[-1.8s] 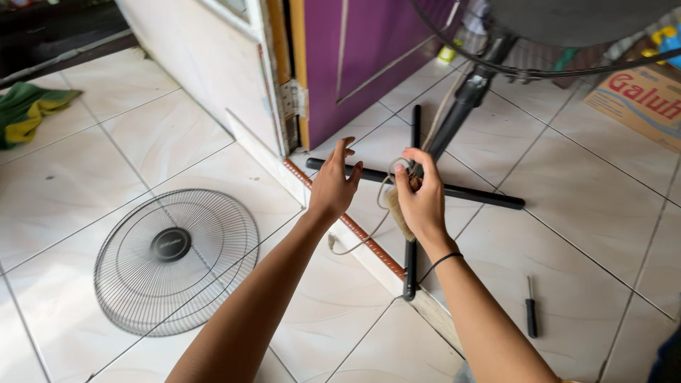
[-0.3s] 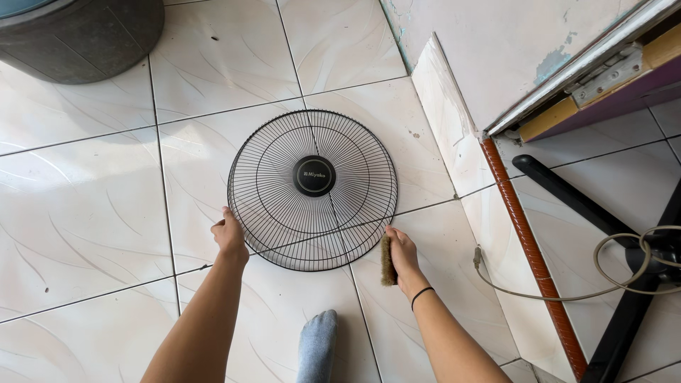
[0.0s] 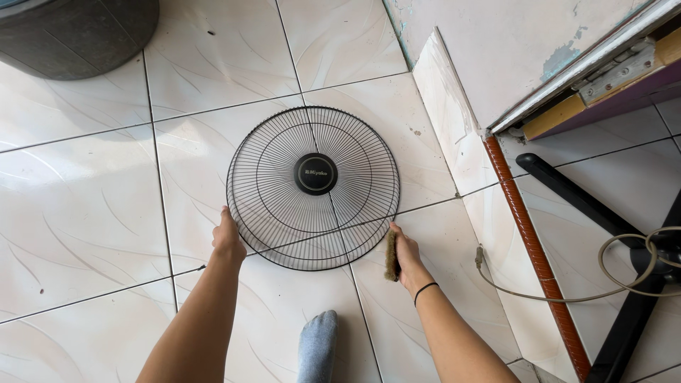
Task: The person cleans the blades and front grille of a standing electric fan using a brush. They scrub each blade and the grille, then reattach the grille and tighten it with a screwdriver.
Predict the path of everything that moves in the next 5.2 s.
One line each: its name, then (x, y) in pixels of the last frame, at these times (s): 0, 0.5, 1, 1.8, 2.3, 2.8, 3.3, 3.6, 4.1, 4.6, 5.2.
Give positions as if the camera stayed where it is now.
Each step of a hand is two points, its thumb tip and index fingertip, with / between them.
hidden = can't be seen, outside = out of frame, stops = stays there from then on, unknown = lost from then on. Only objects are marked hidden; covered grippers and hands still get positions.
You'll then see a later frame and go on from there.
round black wire fan grille: (314, 186) (306, 187) (350, 164) outside hidden hidden hidden hidden hidden hidden hidden
wide brush with pale bristles: (392, 256) (392, 256) (440, 257) outside outside outside outside hidden hidden hidden hidden
left hand: (222, 210)/(227, 226) (210, 216)/(227, 226) (223, 194)/(237, 208) (467, 142)/(452, 206) outside unknown
right hand: (391, 223)/(390, 240) (393, 220)/(384, 233) (456, 214)/(427, 231) outside outside outside outside unknown

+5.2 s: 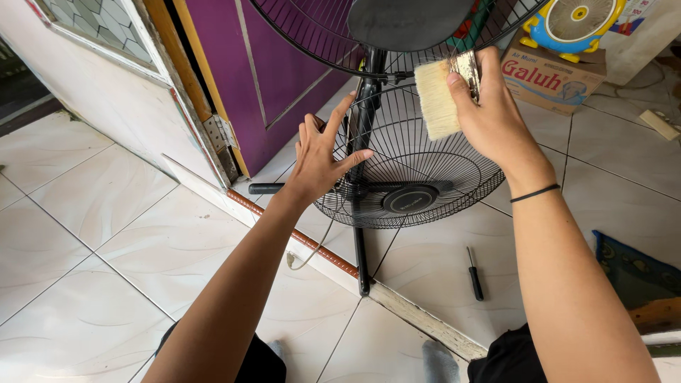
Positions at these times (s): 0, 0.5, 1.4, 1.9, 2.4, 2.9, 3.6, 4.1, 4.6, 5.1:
round black wire fan grille: (404, 162) (442, 164) (443, 167) (433, 162) (426, 177) (423, 172) (435, 164) (438, 163) (444, 168) (422, 163)
wide brush with pale bristles: (447, 96) (450, 114) (468, 103) (475, 102) (447, 128) (494, 101) (479, 106) (500, 117) (505, 118) (498, 88)
left hand: (374, 159)/(352, 98) (410, 172)/(421, 108) (419, 172)/(429, 92) (404, 160)/(411, 91) (435, 167)/(425, 110) (447, 139)/(410, 118) (448, 143)/(454, 86) (441, 142)/(452, 82) (432, 158)/(474, 92) (429, 147)/(473, 63)
right hand: (451, 77)/(465, 71) (456, 95)/(473, 91) (473, 80)/(491, 75) (483, 83)/(503, 73) (449, 112)/(467, 104) (505, 78)/(516, 79) (492, 87)/(510, 86) (506, 95)/(525, 95) (518, 91)/(525, 87) (516, 60)/(508, 63)

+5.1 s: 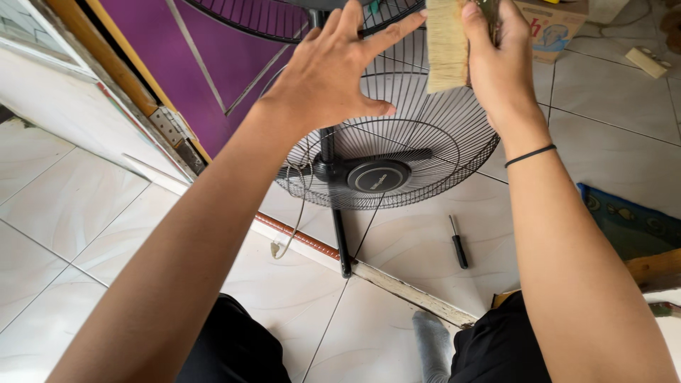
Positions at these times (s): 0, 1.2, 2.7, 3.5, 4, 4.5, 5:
round black wire fan grille: (381, 136) (351, 136) (324, 136) (281, 147) (276, 145) (274, 146) (268, 142)
wide brush with pale bristles: (455, 43) (435, 47) (391, 51) (324, 62) (301, 92) (318, 86) (345, 92)
black standing fan with cross base: (325, 133) (329, 68) (332, 55) (255, 67) stops
left hand: (388, 118)/(420, 16) (359, 269)/(336, 224) (288, 220)/(278, 210) (297, 140)/(264, 50) (283, 138)/(249, 53) (280, 140)/(244, 57) (251, 150)/(196, 64)
right hand: (471, 8)/(464, 13) (450, 14)/(445, 28) (402, 19)/(404, 37) (318, 30)/(330, 42) (300, 54)/(316, 52) (316, 56)/(336, 60) (346, 63)/(344, 72)

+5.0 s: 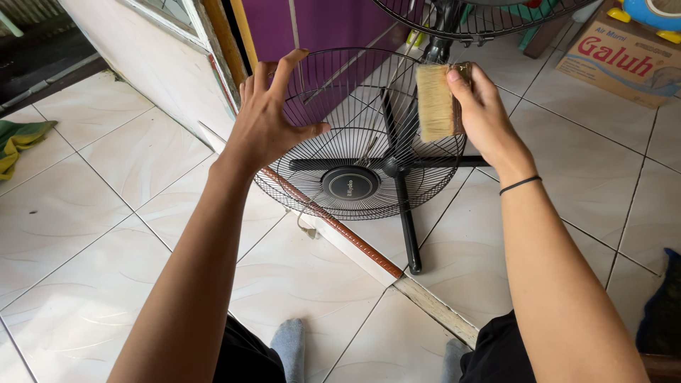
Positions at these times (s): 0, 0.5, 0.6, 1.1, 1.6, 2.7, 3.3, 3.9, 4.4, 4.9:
round black wire fan grille: (353, 138) (346, 146) (348, 141) (350, 132) (344, 130) (341, 132) (334, 136) (358, 143) (356, 139) (354, 134)
wide brush with pale bristles: (441, 101) (403, 91) (388, 102) (396, 117) (368, 172) (431, 114) (420, 102) (390, 88) (433, 85) (424, 111)
left hand: (334, 144)/(305, 51) (368, 141)/(366, 45) (366, 137)/(367, 43) (370, 111)/(372, 35) (358, 105)/(358, 33) (345, 103)/(343, 32) (320, 115)/(312, 43) (350, 143)/(354, 44) (354, 134)/(359, 50) (351, 129)/(354, 47)
right hand: (451, 72)/(444, 80) (403, 81)/(426, 75) (384, 99)/(406, 96) (384, 134)/(398, 136) (370, 158)/(379, 154) (421, 110)/(433, 117) (433, 75)/(424, 84) (393, 57)/(392, 68) (434, 76)/(443, 87) (430, 85)/(445, 98)

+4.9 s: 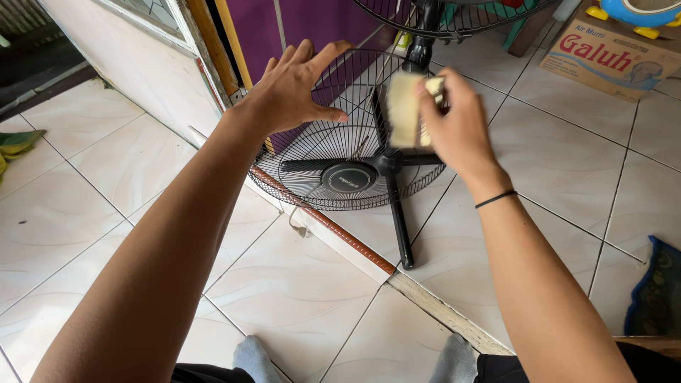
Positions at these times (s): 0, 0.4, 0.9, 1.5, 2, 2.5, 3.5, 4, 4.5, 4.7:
round black wire fan grille: (347, 135) (352, 136) (350, 134) (345, 134) (343, 131) (332, 136) (347, 141) (354, 143) (344, 136) (340, 135)
wide brush with pale bristles: (415, 110) (367, 140) (359, 111) (421, 112) (394, 137) (404, 105) (406, 83) (392, 89) (378, 97) (377, 87)
left hand: (343, 130)/(344, 48) (343, 131)/(342, 47) (343, 129)/(337, 44) (334, 125)/(329, 44) (327, 125)/(320, 44) (300, 136)/(290, 52) unknown
right hand: (420, 84)/(436, 96) (358, 153)/(366, 144) (362, 124)/(378, 118) (412, 112)/(423, 112) (396, 135)/(410, 133) (406, 76)/(403, 90) (425, 54)/(411, 67) unknown

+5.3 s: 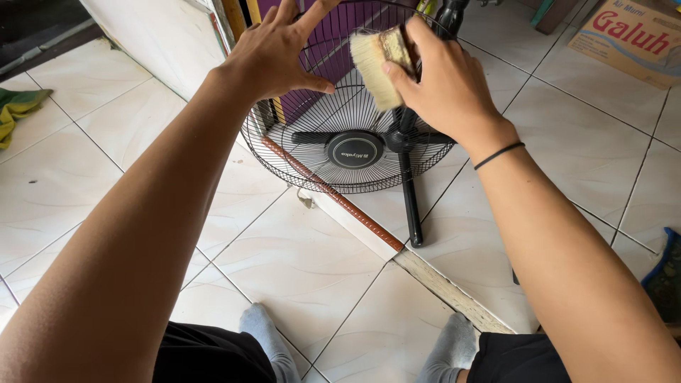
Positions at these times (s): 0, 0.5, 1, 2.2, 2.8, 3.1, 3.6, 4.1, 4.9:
wide brush with pale bristles: (383, 66) (424, 43) (394, 76) (451, 54) (438, 147) (455, 71) (425, 42) outside (419, 38)
left hand: (329, 95)/outside (364, 116)/outside (374, 113)/(379, 1) (346, 108)/outside (318, 111)/outside (314, 124)/(266, 17) (327, 122)/(259, 14) (361, 108)/outside (352, 101)/outside
right hand: (393, 65)/(412, 44) (435, 30)/(425, 24) (390, 94)/(402, 78) (459, 47)/(458, 36) (450, 136)/(438, 132) (471, 54)/(454, 60) (434, 23)/(423, 35) (447, 10)/outside (409, 58)/(426, 50)

